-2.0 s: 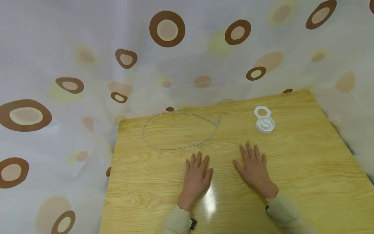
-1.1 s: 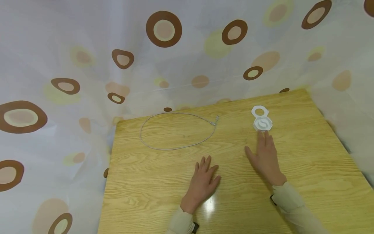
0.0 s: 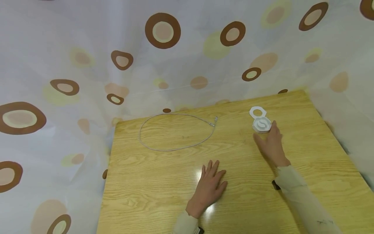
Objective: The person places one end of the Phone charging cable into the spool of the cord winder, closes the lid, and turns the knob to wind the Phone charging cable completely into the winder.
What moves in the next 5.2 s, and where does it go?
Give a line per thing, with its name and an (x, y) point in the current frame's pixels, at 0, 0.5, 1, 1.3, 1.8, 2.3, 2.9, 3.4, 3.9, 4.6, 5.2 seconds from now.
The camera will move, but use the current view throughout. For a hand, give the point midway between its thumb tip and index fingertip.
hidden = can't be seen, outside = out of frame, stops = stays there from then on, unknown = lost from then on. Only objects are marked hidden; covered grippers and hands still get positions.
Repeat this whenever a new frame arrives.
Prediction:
white octagonal cord winder: (261, 122) (261, 122) (261, 122) (261, 122) (260, 125) (259, 128) (257, 131) stops
left hand: (228, 174) (229, 175) (229, 174) (228, 173) (235, 164) (240, 160) (244, 150) (249, 144) (252, 139) stops
right hand: (267, 127) (262, 126) (264, 126) (264, 127) (260, 130) (259, 133) (258, 135) (262, 133) (264, 132) (264, 133) (262, 137)

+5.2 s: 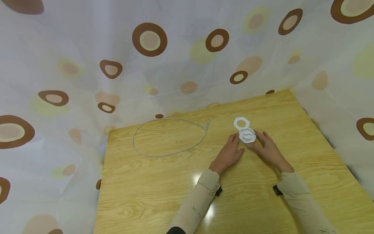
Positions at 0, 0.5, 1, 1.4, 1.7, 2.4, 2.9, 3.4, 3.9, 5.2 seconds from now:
white octagonal cord winder: (246, 133) (245, 135) (244, 137) (242, 138) (242, 140) (239, 142) (237, 145) (234, 148) (229, 151) (225, 155)
left hand: (243, 139) (242, 140) (241, 141) (240, 142) (239, 143) (237, 146) (235, 149) (232, 151) (228, 155) (224, 158)
right hand: (253, 136) (253, 138) (251, 140) (250, 142) (249, 143) (247, 146) (246, 149) (243, 151) (239, 154) (235, 158)

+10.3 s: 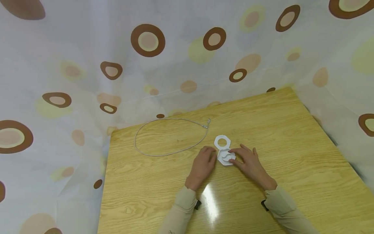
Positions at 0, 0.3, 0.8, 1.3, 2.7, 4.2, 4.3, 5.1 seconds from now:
gray phone charging cable: (136, 139) (136, 139) (136, 139) (135, 139) (135, 140) (140, 148) stops
left hand: (219, 151) (214, 148) (211, 145) (207, 140) (205, 142) (215, 150) (215, 151) (217, 154)
right hand: (232, 155) (232, 155) (232, 155) (232, 155) (232, 155) (232, 155) (232, 155) (237, 148)

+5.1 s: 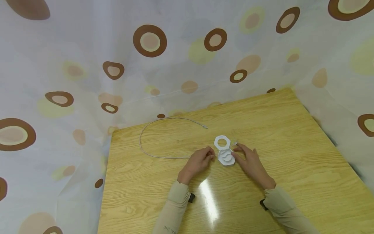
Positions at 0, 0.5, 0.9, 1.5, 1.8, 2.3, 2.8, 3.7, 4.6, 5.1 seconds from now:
right hand: (237, 148) (240, 146) (240, 147) (238, 149) (238, 149) (238, 149) (239, 150) (239, 155) (236, 149) (236, 151)

